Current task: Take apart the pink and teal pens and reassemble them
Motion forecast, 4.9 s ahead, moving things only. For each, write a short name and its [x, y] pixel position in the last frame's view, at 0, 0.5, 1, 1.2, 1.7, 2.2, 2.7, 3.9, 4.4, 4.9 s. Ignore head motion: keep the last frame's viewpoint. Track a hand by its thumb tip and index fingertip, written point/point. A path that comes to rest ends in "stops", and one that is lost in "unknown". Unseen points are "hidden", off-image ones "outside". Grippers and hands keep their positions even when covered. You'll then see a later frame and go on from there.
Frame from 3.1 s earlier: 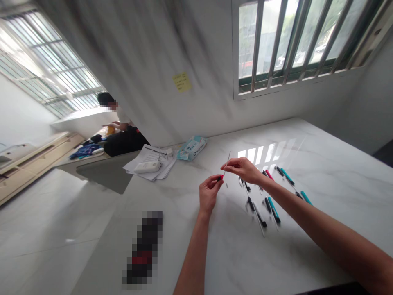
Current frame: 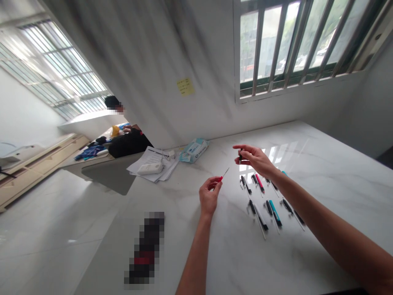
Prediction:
pink pen barrel: [220, 179] [221, 179] [222, 182] [222, 182] [222, 181] [222, 181] [222, 182] [222, 182] [219, 187] [207, 193]
black pen grip section: [240, 155] [237, 164] [231, 174] [232, 175] [231, 174] [231, 176] [232, 176] [231, 176] [226, 191] [212, 201]
left hand: [222, 182]/[221, 179] [222, 182]/[221, 179] [225, 184]/[225, 181] [225, 184]/[225, 181] [224, 182]/[225, 180] [225, 183]/[225, 180] [224, 183]/[224, 180] [224, 184]/[224, 180] [218, 189]/[223, 187] [202, 194]/[210, 194]
right hand: [240, 152]/[233, 148] [237, 167]/[232, 164] [232, 177]/[227, 175] [229, 179]/[227, 178] [234, 175]/[229, 175] [232, 179]/[229, 174] [232, 179]/[232, 176] [232, 179]/[230, 177] [232, 193]/[234, 190] [250, 183]/[240, 172]

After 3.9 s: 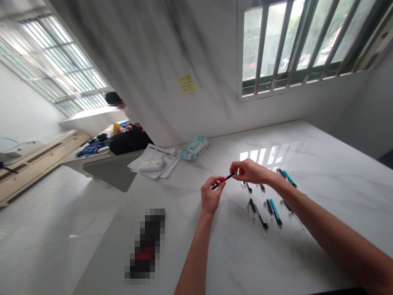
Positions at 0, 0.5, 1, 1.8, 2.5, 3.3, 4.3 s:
pink pen barrel: [223, 180] [219, 185] [207, 191] [207, 190] stops
black pen grip section: [232, 175] [226, 189] [213, 199] [214, 202] hidden hidden hidden
black pen cap with clip: [244, 178] [244, 178] [244, 178] [241, 175] [235, 184] [231, 191] [237, 193]
left hand: [225, 182]/[224, 178] [218, 187]/[224, 185] [203, 192]/[211, 192] [207, 187]/[214, 185] [234, 188]/[231, 181] [231, 194]/[233, 190] [236, 195]/[238, 193]
right hand: [233, 177]/[231, 175] [233, 191]/[235, 189] [250, 182]/[240, 171] [242, 180]/[237, 175] [236, 181]/[234, 179] [243, 188]/[241, 182] [243, 189]/[242, 188]

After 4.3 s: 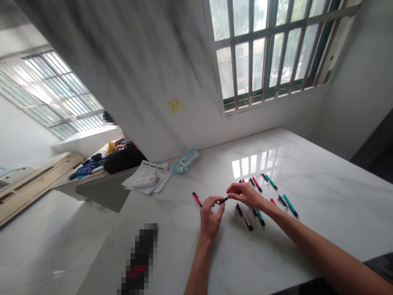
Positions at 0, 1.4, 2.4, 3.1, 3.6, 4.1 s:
black pen cap with clip: [223, 201] [217, 199] [213, 197] [212, 200] [216, 200] [217, 201]
left hand: [223, 203]/[225, 201] [215, 199]/[213, 194] [218, 201]/[216, 196] [218, 201]/[215, 196] [221, 202]/[219, 198] [222, 203]/[221, 198]
right hand: [228, 197]/[228, 195] [226, 202]/[227, 203] [226, 216]/[209, 196] [232, 192]/[232, 192] [223, 192]/[223, 192] [222, 193]/[218, 190]

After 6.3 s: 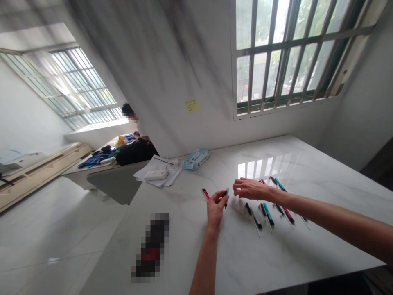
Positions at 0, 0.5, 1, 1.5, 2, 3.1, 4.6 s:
black pen grip section: [225, 205] [223, 203] [225, 203] [226, 202] [227, 202] hidden [250, 181]
thin ink refill: hidden hidden [241, 187] [232, 184] [229, 182] [240, 186] [236, 187]
right hand: [237, 196]/[238, 197] [238, 186]/[234, 190] [237, 178]/[234, 180] [230, 186]/[227, 187] [239, 190]/[239, 193] [247, 178]/[246, 177] [250, 183]/[244, 181]

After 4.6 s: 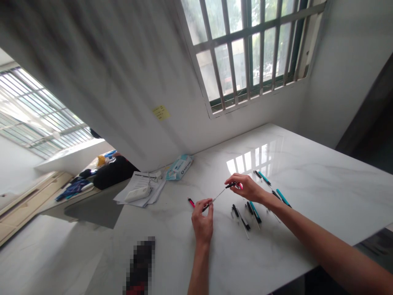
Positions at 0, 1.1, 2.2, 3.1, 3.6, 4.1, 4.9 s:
black pen cap with clip: [206, 206] [212, 208] [210, 210] [209, 214] [208, 213] [207, 212] [205, 218]
white pen barrel: [211, 202] [219, 202] [217, 204] [216, 209] [216, 208] [216, 207] [213, 212]
black pen grip section: [231, 185] [227, 196] [226, 198] [227, 202] stops
left hand: [211, 204]/[212, 200] [217, 206]/[220, 203] [216, 207]/[220, 204] [217, 210]/[221, 208] [216, 209]/[219, 206] [217, 208]/[218, 205] [197, 208]/[205, 197]
right hand: [232, 188]/[225, 186] [227, 201]/[225, 199] [229, 200]/[227, 197] [226, 198]/[233, 204] [226, 203]/[228, 200] [225, 203]/[226, 201] [223, 206]/[224, 205]

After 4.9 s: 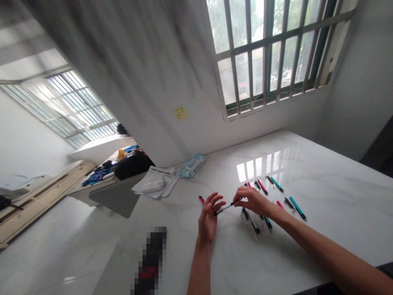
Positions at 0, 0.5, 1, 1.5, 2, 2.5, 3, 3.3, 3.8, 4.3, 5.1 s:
black pen cap with clip: [217, 212] [217, 205] [210, 194] stops
white pen barrel: [226, 207] [226, 204] [214, 201] [208, 200] stops
black pen grip section: [235, 202] [235, 203] [219, 205] [213, 204] [213, 207] hidden hidden hidden hidden hidden [214, 208]
black pen cap with clip: hidden hidden [246, 186] [246, 186] [246, 186] [246, 185] [246, 184] [244, 181] [221, 203] [224, 205] [231, 207]
left hand: [209, 203]/[217, 194] [202, 201]/[201, 201] [207, 205]/[209, 203] [206, 203]/[208, 200] [207, 203]/[208, 199] [211, 202]/[214, 197] [219, 205]/[225, 201] [224, 202]/[226, 198] [227, 204]/[223, 200] [228, 205]/[228, 203] [234, 207]/[234, 205]
right hand: [234, 205]/[235, 204] [235, 203]/[236, 204] [219, 206]/[217, 200] [211, 203]/[212, 203] [212, 207]/[214, 205] [242, 190]/[231, 181] [251, 191]/[241, 182] [248, 187]/[238, 178] [241, 186]/[236, 180] [235, 194]/[234, 190] [236, 204]/[235, 199]

